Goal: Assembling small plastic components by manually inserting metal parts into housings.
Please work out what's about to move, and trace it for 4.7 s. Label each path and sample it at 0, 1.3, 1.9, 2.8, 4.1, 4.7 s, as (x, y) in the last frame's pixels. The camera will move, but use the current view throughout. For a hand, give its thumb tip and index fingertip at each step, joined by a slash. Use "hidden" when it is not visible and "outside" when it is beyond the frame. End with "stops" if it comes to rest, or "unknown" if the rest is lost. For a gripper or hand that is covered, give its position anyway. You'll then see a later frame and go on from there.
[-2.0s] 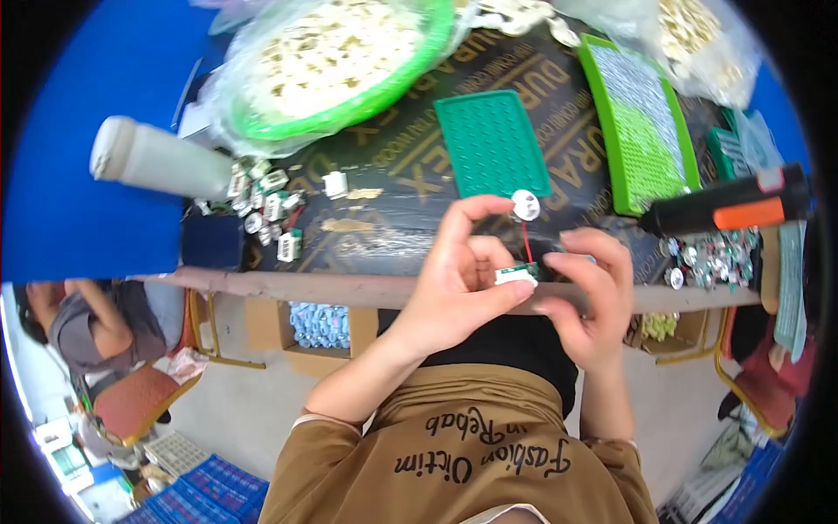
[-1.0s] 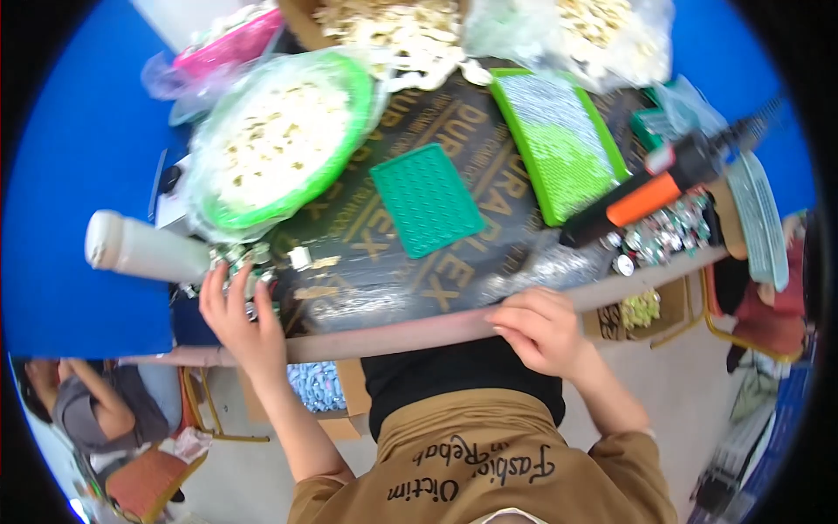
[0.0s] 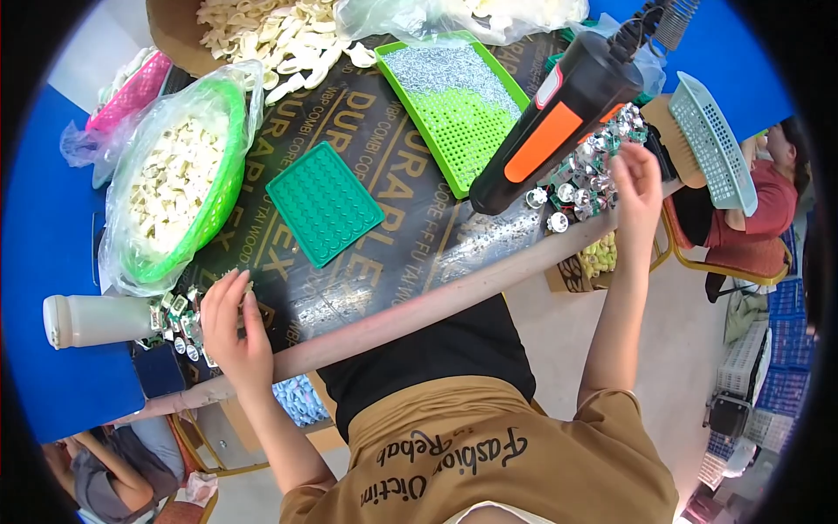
green circuit board with wired speaker: hidden (424, 263) (423, 230) stops
empty dark green tray: (325, 203) (325, 203) (339, 198) (657, 19) (614, 12) (614, 12)
left hand: (246, 297)/(245, 276) (387, 308)/(376, 296) (321, 261)/(319, 253) (322, 319)/(324, 303) (216, 173)/(213, 111) (209, 176)/(204, 135)
right hand: (616, 157)/(621, 145) (426, 264)/(414, 249) (429, 268)/(422, 254) (695, 28)/(703, 18) (479, 264)/(473, 260) (477, 261)/(471, 257)

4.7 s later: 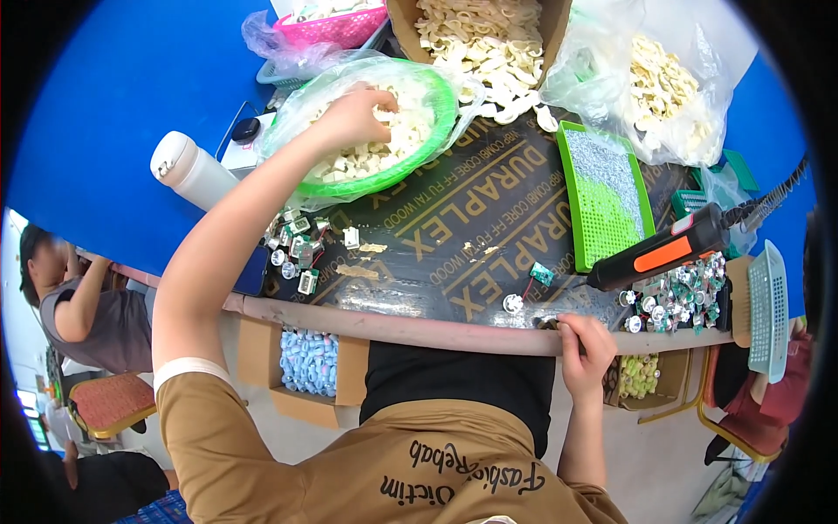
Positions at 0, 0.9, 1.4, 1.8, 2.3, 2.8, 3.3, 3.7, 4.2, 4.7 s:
handful of white plastic housings: (381, 115) (503, 213) (501, 244) (506, 227) stops
green tray of button cells: (690, 204) (690, 204) (690, 204) (690, 204) (690, 204) (692, 203) (693, 202) (693, 200) (695, 187) (593, 146)
left hand: (382, 140)/(392, 105) (496, 234)/(513, 210) (495, 272)/(511, 245) (598, 198)/(589, 197) (659, 188)/(653, 194) (669, 182)/(664, 183) (670, 191)/(665, 182) (667, 180)/(660, 175) (684, 180)/(681, 180) (550, 134)/(540, 141)
right hand: (567, 324)/(564, 318) (562, 324)/(560, 317) (671, 305)/(669, 302) (713, 212)/(708, 203) (720, 220)/(720, 218) (713, 207)/(712, 207) (712, 212)/(712, 212) (697, 186)/(697, 185) (717, 194)/(717, 192) (619, 128)/(621, 128)

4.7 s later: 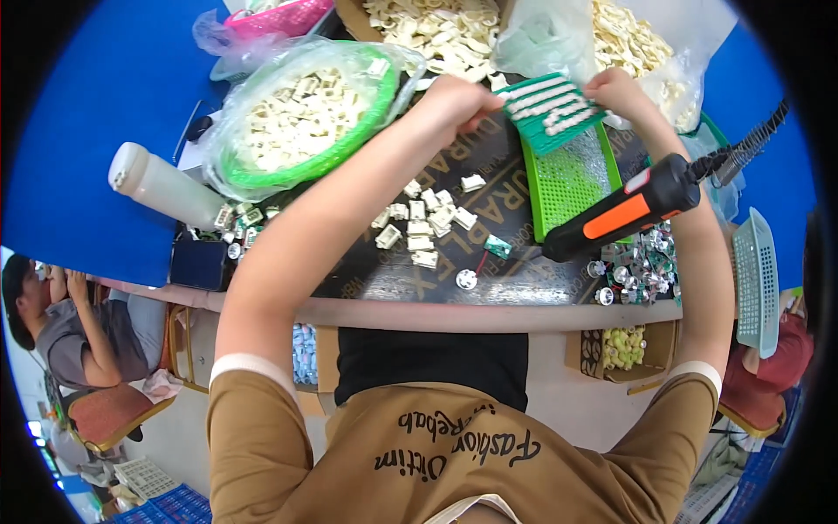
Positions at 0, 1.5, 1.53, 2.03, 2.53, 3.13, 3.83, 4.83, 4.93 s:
green tray of button cells: (550, 110) (451, 160) stops
black and orange electric screwdriver: (622, 211) (622, 211) (623, 211) (627, 139) (622, 148) (613, 156) stops
white plastic housing: hidden (413, 190) (413, 190) (413, 190) (413, 190) (379, 214) (415, 250) (429, 266) (429, 265)
left hand: (503, 101)/(492, 109) (414, 258)/(404, 207) (417, 260)/(406, 209) (417, 265)/(420, 239) (394, 209)/(401, 190) (392, 221)/(383, 208) (421, 254)/(418, 216) (411, 260)/(441, 245) (411, 260)/(441, 242)
right hand: (583, 93)/(585, 93) (611, 241)/(654, 193) (592, 228)/(647, 175) (605, 143)/(633, 125) (593, 164)/(622, 131) (471, 186)/(469, 182) (480, 221)/(482, 208) (458, 271)/(454, 259) (455, 270)/(448, 261)

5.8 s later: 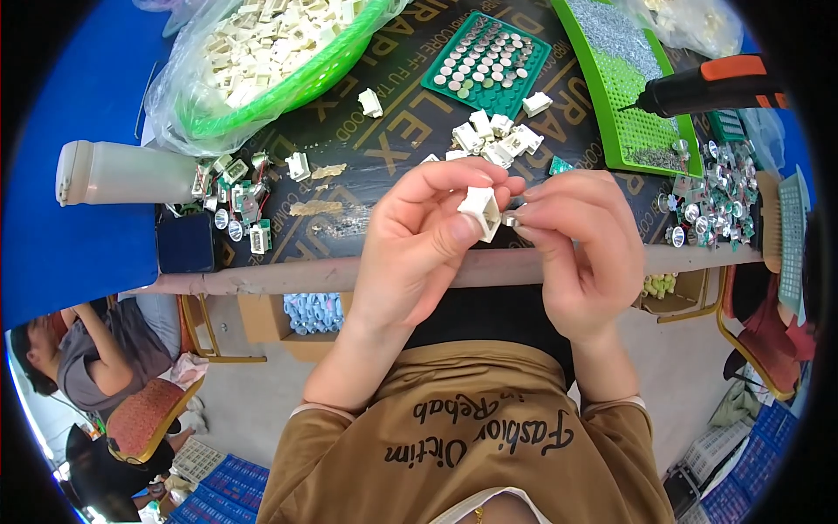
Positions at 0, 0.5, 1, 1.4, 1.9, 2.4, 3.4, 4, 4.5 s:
white plastic housing: (481, 212) (474, 202) (468, 199) (433, 161) (439, 158) (447, 167) (430, 163) (433, 164) (434, 177)
left hand: (479, 220)/(482, 169) (463, 204)/(484, 161) (459, 205)/(480, 168) (415, 166)/(431, 129) (414, 161)/(431, 127) (424, 162)/(439, 134) (412, 162)/(429, 134) (413, 170)/(428, 139) (425, 177)/(434, 150)
right hand: (527, 215)/(530, 203) (508, 243)/(501, 202) (497, 205)/(491, 192) (543, 67)/(535, 61) (539, 73)/(536, 67) (486, 164)/(465, 151) (527, 65)/(528, 64) (492, 135)/(484, 130) (470, 174)/(466, 166)

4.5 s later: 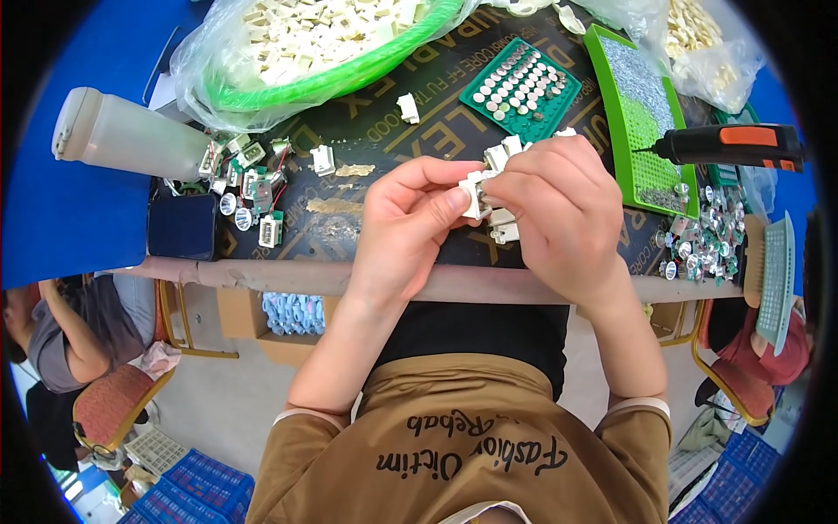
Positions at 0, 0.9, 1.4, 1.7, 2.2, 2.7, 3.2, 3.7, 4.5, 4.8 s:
white plastic housing: (475, 194) (483, 220) (356, 207) (352, 207) (345, 207) stops
white plastic housing: (566, 134) (566, 134) (567, 137) (566, 152) (507, 217) (495, 202) (500, 208) (499, 210) (494, 206) (486, 204)
left hand: (461, 192)/(472, 167) (472, 224)/(485, 202) (350, 214)/(364, 193) (373, 203)/(376, 177) (487, 212)/(505, 176) (476, 204)/(490, 171) (483, 208)/(488, 171) (479, 212)/(481, 188) (472, 207)/(477, 179) (466, 207)/(473, 183)
right hand: (509, 196)/(510, 188) (482, 217)/(475, 190) (584, 145)/(576, 126) (577, 162)/(571, 141) (559, 117)/(555, 111) (548, 124)/(550, 118) (525, 227)/(519, 209) (536, 103)/(536, 101) (526, 203)/(523, 194) (512, 229)/(509, 203)

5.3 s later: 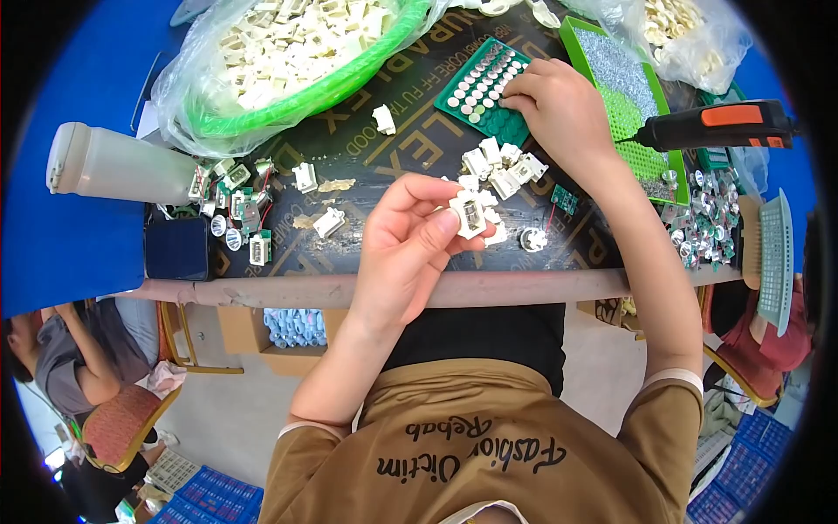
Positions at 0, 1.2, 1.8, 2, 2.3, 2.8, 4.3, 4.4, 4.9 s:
white plastic housing: hidden (464, 209) (473, 219) (468, 216) (472, 220) (477, 244) (473, 240) (471, 244) hidden
right hand: (515, 95)/(518, 93) (502, 210)/(496, 197) (505, 225)/(501, 211) (496, 223)/(493, 210) (498, 225)/(496, 214) (483, 248)/(466, 222) (469, 238)/(455, 216) (465, 244)/(454, 222) (539, 172)/(550, 156)

